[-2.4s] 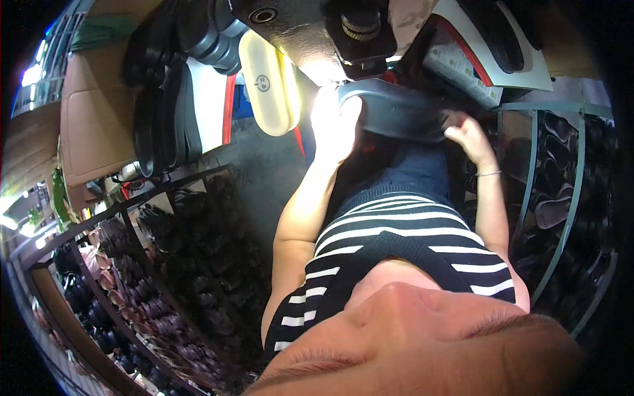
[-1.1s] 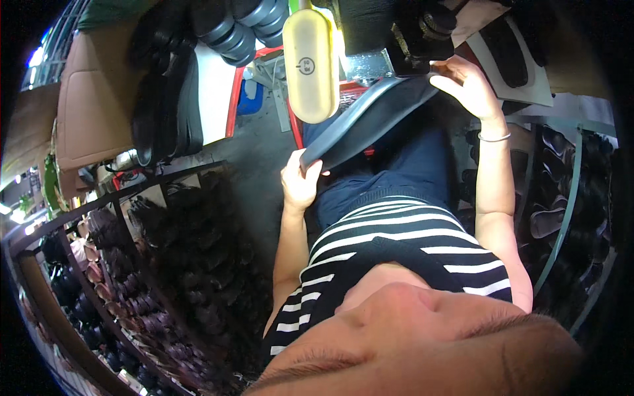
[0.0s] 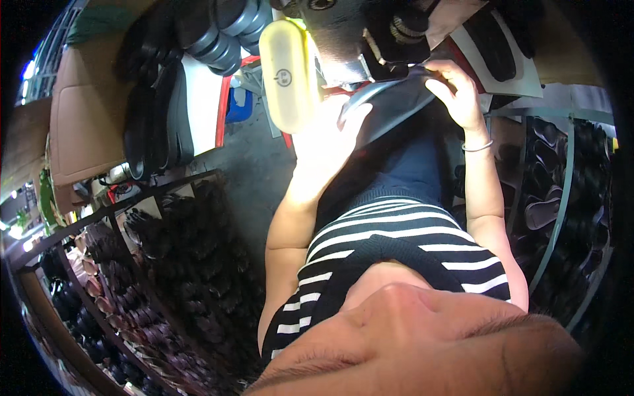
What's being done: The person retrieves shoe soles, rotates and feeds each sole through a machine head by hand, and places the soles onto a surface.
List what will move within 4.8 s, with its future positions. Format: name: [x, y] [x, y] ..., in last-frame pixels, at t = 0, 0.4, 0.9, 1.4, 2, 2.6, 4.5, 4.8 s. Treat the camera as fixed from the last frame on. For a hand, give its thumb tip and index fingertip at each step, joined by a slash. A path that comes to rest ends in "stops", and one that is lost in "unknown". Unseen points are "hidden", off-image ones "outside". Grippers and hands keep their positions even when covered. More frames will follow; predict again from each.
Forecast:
black shoe sole: [388, 107] [360, 129] [376, 111] [365, 131] [385, 109] [351, 140] hidden hidden
black shoe sole: [492, 45] [492, 45] [492, 45] [492, 45] [492, 45] [492, 45] [408, 119] [397, 119]
left hand: [359, 108]/[347, 100] [326, 123]/[323, 126] [346, 114]/[332, 103] [329, 122]/[328, 123] [357, 104]/[344, 93] [327, 145]/[325, 145] [378, 101]/[364, 87] [364, 93]/[348, 84]
right hand: [424, 82]/[423, 67] [399, 91]/[395, 74] [413, 92]/[410, 77] [405, 86]/[400, 70] [428, 86]/[423, 69] [365, 100]/[374, 87] [404, 166]/[402, 150] [391, 169]/[390, 161]

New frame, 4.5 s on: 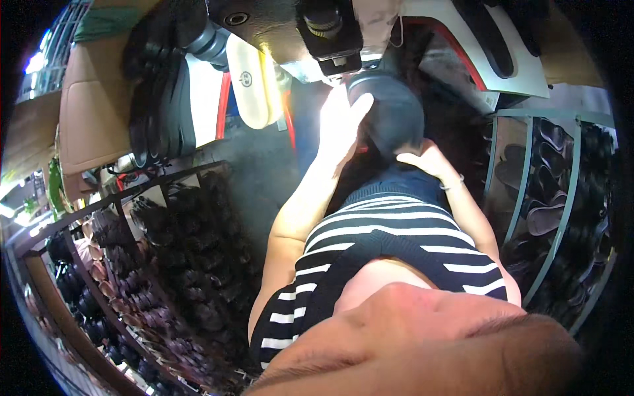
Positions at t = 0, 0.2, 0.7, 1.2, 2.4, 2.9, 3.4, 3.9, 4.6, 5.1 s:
black shoe sole: [389, 114] [377, 115] [386, 104] [320, 122] [398, 93] [319, 124] [334, 136] [143, 125] [134, 134] [134, 134]
black shoe sole: [487, 38] [487, 38] [487, 38] [487, 38] [487, 38] [487, 38] [487, 38] [489, 32] [371, 129] [361, 122]
left hand: [368, 96]/[356, 83] [352, 88]/[338, 80] [328, 116]/[332, 113] [265, 150]/[274, 142] [335, 105]/[316, 83] [248, 142]/[243, 126] [317, 177]/[315, 168] [126, 166]/[135, 165] [349, 98]/[352, 85] [346, 88]/[332, 82]
right hand: [401, 163]/[400, 147] [387, 166]/[387, 157] [460, 80]/[455, 65] [383, 87]/[378, 68] [470, 46]/[463, 33] [386, 88]/[385, 71] [356, 84]/[380, 77] [483, 51]/[495, 39] [427, 150]/[428, 113] [401, 161]/[400, 146]

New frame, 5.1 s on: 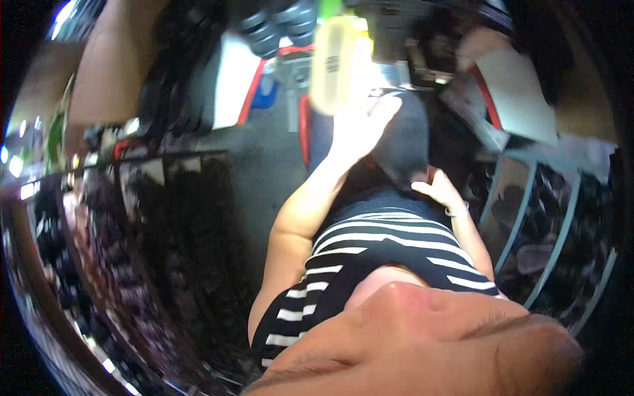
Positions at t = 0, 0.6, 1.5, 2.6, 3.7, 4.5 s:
black shoe sole: [401, 139] [428, 122] [412, 141] [366, 134] [157, 85] [158, 80]
left hand: [394, 104]/[381, 95] [349, 124]/[355, 110] [404, 115]/[397, 100] [316, 142]/[320, 125] [165, 106]/[171, 100] [174, 123]/[171, 123]
right hand: [417, 185]/[418, 171] [496, 97]/[492, 81] [404, 138]/[409, 115] [446, 107]/[446, 93] [493, 47]/[498, 42] [517, 47]/[518, 46]

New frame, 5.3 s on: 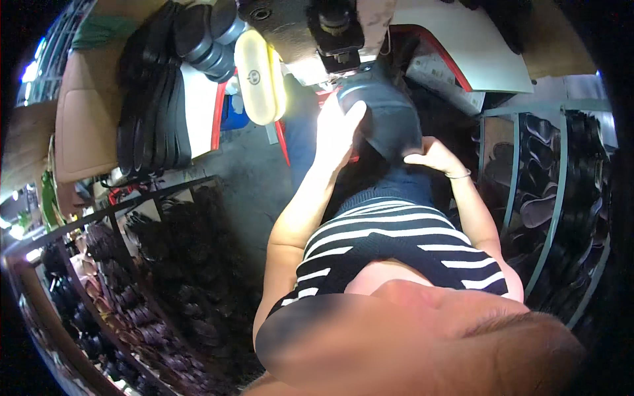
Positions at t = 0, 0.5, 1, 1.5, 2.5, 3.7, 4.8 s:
black shoe sole: [384, 117] [378, 111] [348, 112] [331, 130] [368, 104] [436, 52] [422, 9]
left hand: [361, 107]/[348, 93] [328, 109]/[312, 92] [292, 148]/[303, 138] [322, 161]/[319, 148] [300, 124]/[296, 107] [417, 154]/[407, 121] [349, 98]/[353, 86]
right hand: [408, 160]/[407, 153] [433, 130]/[433, 114] [421, 71]/[413, 55] [334, 109]/[339, 81] [439, 53]/[431, 40] [414, 98]/[436, 64] [447, 118]/[460, 91]

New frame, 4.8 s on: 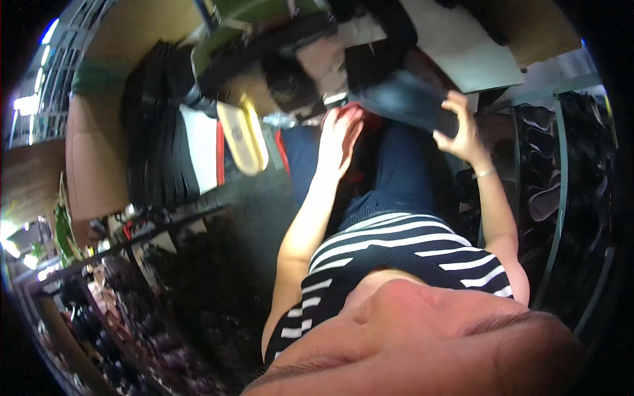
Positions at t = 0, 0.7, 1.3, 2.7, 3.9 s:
black shoe sole: [408, 102] [352, 141] [300, 143] [354, 126] [340, 149]
left hand: [342, 121]/[345, 108] [326, 132]/[311, 122] [264, 165]/[270, 151] [317, 143]/[302, 126] [369, 184]/[365, 180]
right hand: [439, 127]/[448, 98] [424, 148]/[424, 135] [391, 97]/[384, 80] [440, 74]/[437, 66] [331, 147]/[346, 99]

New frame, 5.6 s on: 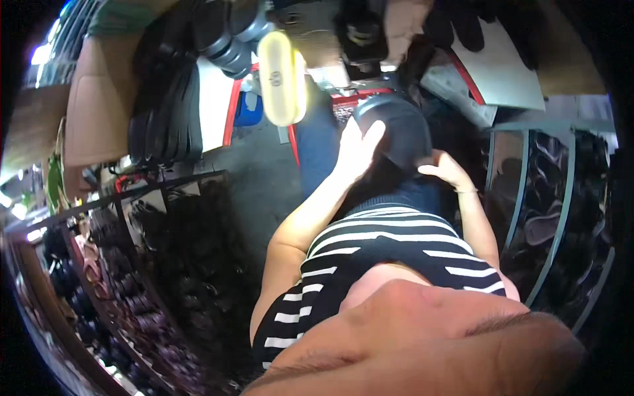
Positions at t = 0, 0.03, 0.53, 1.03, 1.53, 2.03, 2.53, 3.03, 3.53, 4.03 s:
black shoe sole: [398, 134] [396, 133] [389, 132] [396, 119] [334, 134] [379, 135] [415, 110] [345, 127] [362, 142] [438, 22]
left hand: [382, 125]/[371, 112] [382, 122]/[371, 107] [355, 109]/[340, 96] [328, 140]/[338, 132] [285, 163]/[290, 150] [375, 111]/[365, 94] [350, 114]/[343, 99] [267, 130]/[268, 113] [343, 178]/[342, 168] [427, 155]/[423, 117]
right hand: [422, 170]/[418, 160] [417, 172]/[414, 162] [420, 171]/[419, 157] [462, 79]/[455, 63] [368, 112]/[370, 92] [386, 156]/[384, 130] [482, 80]/[477, 68] [410, 98]/[411, 82] [353, 108]/[374, 99] [431, 68]/[451, 40]

